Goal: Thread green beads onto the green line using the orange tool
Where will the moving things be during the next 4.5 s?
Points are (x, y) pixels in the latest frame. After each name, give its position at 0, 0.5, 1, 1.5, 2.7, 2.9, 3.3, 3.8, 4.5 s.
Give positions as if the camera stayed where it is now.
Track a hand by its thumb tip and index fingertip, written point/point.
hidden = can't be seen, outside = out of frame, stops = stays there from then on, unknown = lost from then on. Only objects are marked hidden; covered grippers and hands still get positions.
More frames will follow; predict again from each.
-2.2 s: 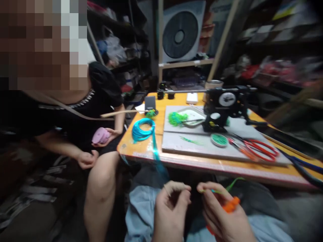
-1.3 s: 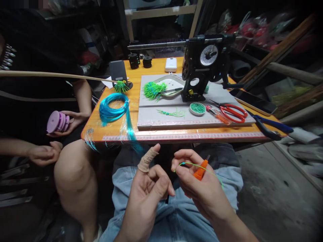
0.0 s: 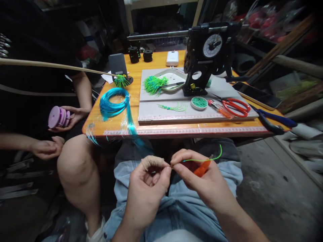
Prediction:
orange-handled needle tool: (202, 168) (198, 165) (196, 166) (197, 168) (207, 171) (205, 174) (204, 172) (199, 172) (197, 172)
green line: (201, 160) (192, 155) (188, 150) (187, 150) (200, 152) (199, 153) (196, 155) (193, 153) (191, 152)
left hand: (168, 165)/(167, 166) (172, 167)/(170, 170) (173, 171)/(169, 174) (173, 174)/(169, 175) (166, 172)/(167, 165) (166, 172)/(170, 171) (162, 171)/(166, 167) (160, 173)/(163, 173) (159, 171)/(162, 174)
right hand: (173, 162)/(171, 163) (175, 160)/(173, 154) (174, 162)/(172, 156) (174, 164)/(172, 158) (178, 163)/(181, 155) (177, 163)/(180, 155) (175, 163)/(178, 155) (173, 163)/(175, 156) (169, 163)/(172, 156)

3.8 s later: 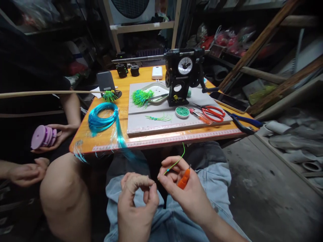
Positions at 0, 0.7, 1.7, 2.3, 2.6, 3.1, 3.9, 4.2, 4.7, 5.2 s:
orange-handled needle tool: (184, 179) (183, 179) (186, 183) (186, 174) (186, 174) (188, 172) (193, 107) (189, 154) (187, 164) (186, 165)
green line: (178, 161) (177, 161) (171, 169) (166, 168) (168, 168) (166, 155) (155, 157) (156, 168) (157, 175) (158, 176)
small green bead: hidden hidden hidden hidden hidden hidden hidden (164, 159) (162, 169) (160, 171)
left hand: (150, 185)/(153, 185) (149, 183)/(152, 185) (163, 179)/(163, 173) (159, 179)/(158, 179) (159, 180)/(159, 181) (167, 156)/(168, 157) (155, 156)/(154, 166) (157, 168)/(153, 181) (156, 176)/(154, 190) (156, 177)/(155, 189)
right hand: (160, 174)/(163, 166) (157, 174)/(160, 166) (165, 172)/(154, 172) (164, 167)/(157, 170) (166, 165)/(158, 171) (164, 168)/(164, 180) (181, 112)/(180, 113) (163, 158)/(162, 159) (159, 169)/(159, 170) (157, 172)/(157, 173)

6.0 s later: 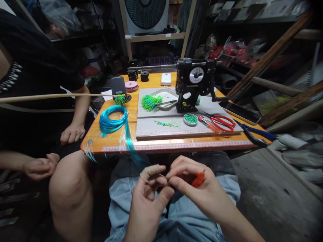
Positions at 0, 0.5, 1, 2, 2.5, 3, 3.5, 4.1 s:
orange-handled needle tool: (199, 179) (202, 180) (195, 180) (200, 186) (203, 203) (193, 191) (195, 188) (191, 190)
green line: (164, 177) (170, 181) (161, 179) (161, 178) (169, 179) (166, 172) (166, 175) (165, 180)
left hand: (171, 184)/(166, 176) (164, 177)/(164, 174) (165, 179)/(157, 163) (158, 182)/(150, 165) (166, 178)/(167, 174) (166, 182)/(169, 178) (162, 180)/(164, 178) (163, 178)/(161, 180)
right hand: (169, 178)/(168, 183) (175, 178)/(173, 175) (168, 177)/(173, 175) (176, 177)/(172, 174) (186, 180)/(173, 174) (173, 181)/(169, 183) (171, 181)/(170, 182) (167, 182)/(168, 187)

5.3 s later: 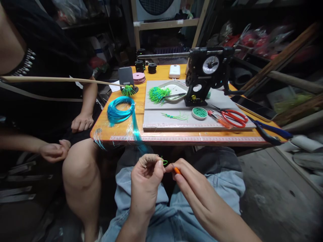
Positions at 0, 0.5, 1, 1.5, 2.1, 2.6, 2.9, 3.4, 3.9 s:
orange-handled needle tool: (178, 172) (179, 172) (183, 172) (191, 181) hidden hidden hidden (176, 165) (177, 169)
green line: (165, 162) (171, 168) (174, 167) (175, 174) (171, 166) (173, 168) (171, 160) (170, 159) (171, 163)
left hand: (164, 161)/(160, 161) (172, 165)/(170, 178) (172, 170)/(171, 170) (173, 168)/(170, 171) (175, 168)/(170, 165) (170, 166)/(171, 167) (167, 161)/(170, 161) (165, 160)/(167, 160) (173, 163)/(169, 165)
right hand: (175, 176)/(168, 178) (179, 174)/(169, 166) (182, 175)/(172, 162) (186, 182)/(172, 172) (182, 177)/(170, 163) (190, 177)/(173, 169) (190, 172)/(174, 160) (177, 170)/(167, 161) (179, 174)/(169, 168)

